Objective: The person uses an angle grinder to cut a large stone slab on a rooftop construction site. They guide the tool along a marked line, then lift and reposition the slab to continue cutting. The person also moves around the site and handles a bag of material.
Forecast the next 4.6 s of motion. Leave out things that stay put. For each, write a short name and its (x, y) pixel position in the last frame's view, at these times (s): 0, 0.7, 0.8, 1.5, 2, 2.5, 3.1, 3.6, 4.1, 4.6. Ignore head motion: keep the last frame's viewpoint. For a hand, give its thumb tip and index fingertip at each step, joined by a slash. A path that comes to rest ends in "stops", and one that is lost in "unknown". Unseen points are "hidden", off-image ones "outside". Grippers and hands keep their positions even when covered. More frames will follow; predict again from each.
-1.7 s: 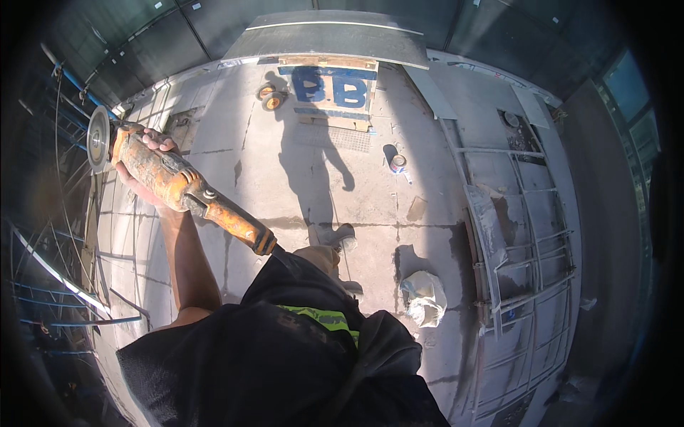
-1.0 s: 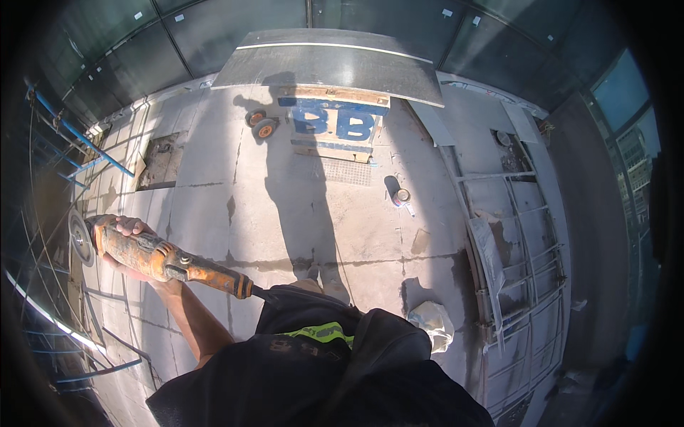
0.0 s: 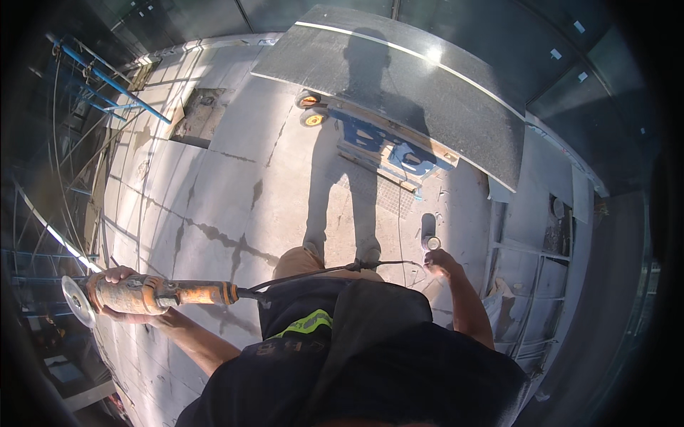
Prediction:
orange angle grinder: (139, 296) (94, 222) (90, 199) (128, 64) (196, 10) outside outside outside outside outside
black power cord: (358, 266) (250, 210) (237, 195) (228, 117) (223, 81) (219, 32) (249, 32) (271, 13) (263, 19) (264, 26)
left hand: (104, 312)/(97, 286) (71, 240)/(71, 216) (65, 214)/(67, 192) (108, 63)/(116, 54) (189, 7)/(201, 1) outside outside outside outside outside
right hand: (426, 266)/(426, 264) (329, 205)/(334, 202) (318, 199)/(321, 195) (256, 133)/(264, 130) (202, 40)/(218, 24) (258, 97)/(266, 113) (296, 117)/(293, 118) (288, 131)/(285, 140) outside outside

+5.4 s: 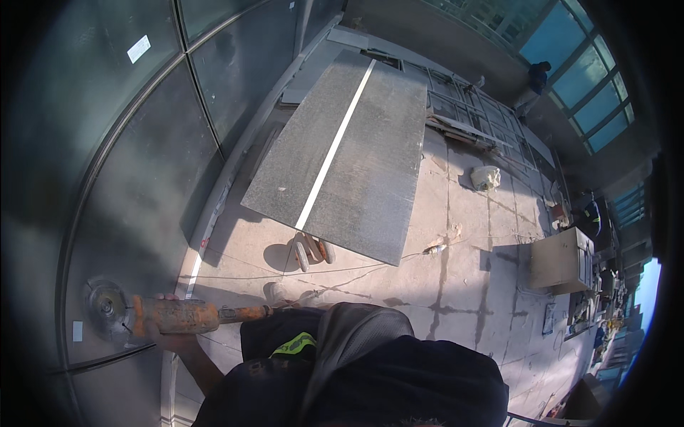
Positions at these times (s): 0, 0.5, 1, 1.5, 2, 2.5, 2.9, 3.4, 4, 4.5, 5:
orange angle grinder: (180, 316) (200, 317) (144, 288) (114, 245) (161, 226) (271, 225) (339, 210) (328, 196) (397, 196) (451, 205) (464, 133)
black power cord: (310, 297) (354, 306) (288, 282) (229, 255) (261, 258) (354, 297) (395, 308) (389, 272) (448, 281) (486, 283) (488, 223)
left hand: (146, 320)/(150, 295) (156, 327)/(160, 281) (107, 296)/(111, 258) (95, 250)/(104, 222) (140, 225)/(154, 195) (255, 213)/(271, 187) (325, 172)/(339, 177) (313, 162)/(329, 170) (377, 160)/(399, 161) (452, 183)/(457, 163) (478, 127)/(475, 101)
right hand: (387, 340)/(389, 335) (399, 292)/(400, 287) (370, 285)/(370, 284) (345, 268)/(347, 275) (357, 288)/(354, 294) (377, 341)/(374, 345) (356, 374)/(357, 377) (369, 392)/(365, 397) (417, 372)/(414, 373) (439, 381)/(434, 382) (461, 325)/(457, 327)

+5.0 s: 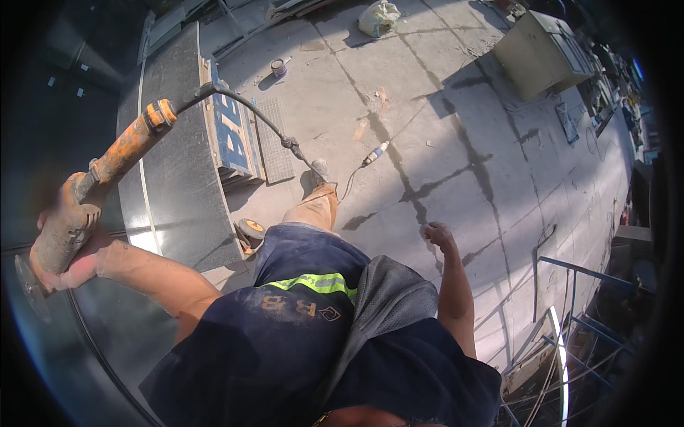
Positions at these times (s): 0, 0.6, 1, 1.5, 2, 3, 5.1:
orange angle grinder: (83, 208) (47, 99) (81, 62) (135, 71) (181, 106) (192, 117) (220, 108)
black power cord: (289, 143) (204, 30) outside (228, 16) (228, 52) (227, 64) (243, 48)
right hand: (424, 227)/(423, 229) (432, 146)/(433, 151) (418, 95)/(419, 101) (386, 24)/(388, 28) (376, 5)/(379, 8) outside outside

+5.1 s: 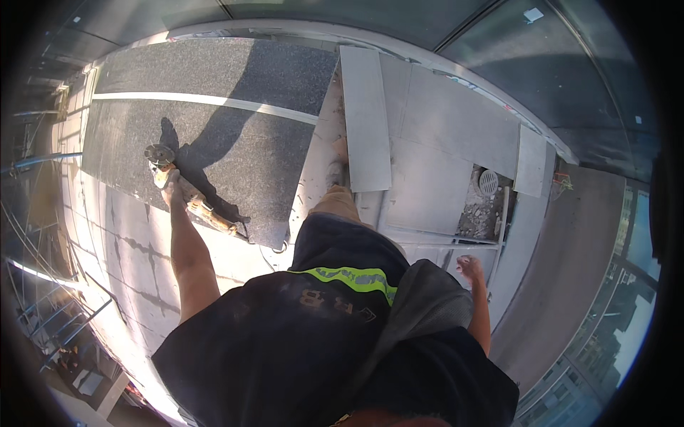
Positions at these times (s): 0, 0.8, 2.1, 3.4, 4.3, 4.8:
orange angle grinder: (188, 194) (182, 195) (188, 198) (232, 175) outside outside
black power cord: (273, 249) (270, 257) (244, 286) (348, 227) (428, 107) (465, 45)
left hand: (176, 172)/(173, 174) (193, 232)/(181, 254) (203, 201)/(189, 225) (242, 171)/(241, 177) outside outside
right hand: (455, 258)/(456, 258) (488, 151)/(484, 146) (459, 70)/(459, 72) (454, 68)/(453, 70) outside unknown

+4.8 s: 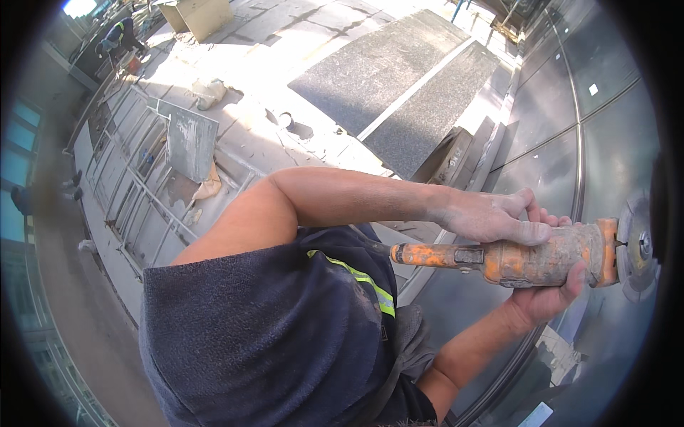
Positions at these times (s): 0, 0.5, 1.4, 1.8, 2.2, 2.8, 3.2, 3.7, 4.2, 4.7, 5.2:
orange angle grinder: (540, 256) (582, 298) (474, 166) (393, 106) (385, 104) (384, 113) (391, 105) (389, 100) (410, 96) stops
black power cord: (369, 241) (343, 207) (277, 141) (279, 109) (286, 97) (290, 111) (307, 126) (311, 124) (346, 138) (346, 145) (342, 142)
left hand: (535, 228)/(524, 226) (338, 172)/(331, 186) (259, 87)/(252, 100) (267, 64)/(260, 78) (273, 67)/(263, 78) (278, 93)/(275, 90) (292, 103)/(293, 103) (268, 119)/(264, 116) (200, 140)/(196, 141) (168, 166)/(165, 169) (171, 194)/(173, 201)
right hand: (583, 263)/(572, 219) (626, 325)/(632, 269) (516, 143)/(500, 134) (410, 90)/(400, 90) (392, 86)/(394, 91) (388, 91)/(399, 99) (388, 86)/(402, 95) (384, 80)/(399, 87) (391, 95)/(412, 93) stops

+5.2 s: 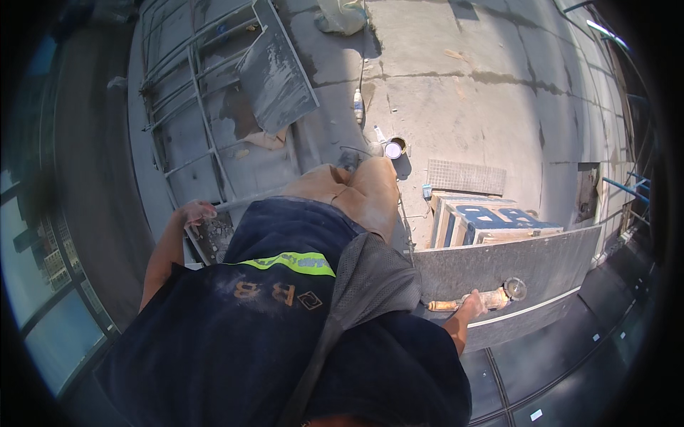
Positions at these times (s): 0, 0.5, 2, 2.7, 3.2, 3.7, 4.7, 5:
black power cord: (410, 251) (396, 237) (406, 253) hidden hidden hidden hidden hidden
left hand: (213, 216)/(214, 210) (221, 213)/(220, 203) (181, 121)/(180, 114) (323, 48)/(317, 48) (344, 32)/(341, 36) outside outside outside
right hand: (474, 290)/(481, 307) (470, 287)/(478, 305) (473, 305)/(485, 315) (552, 176)/(561, 175) (545, 99)/(545, 102) (556, 32)/(552, 29) outside unknown

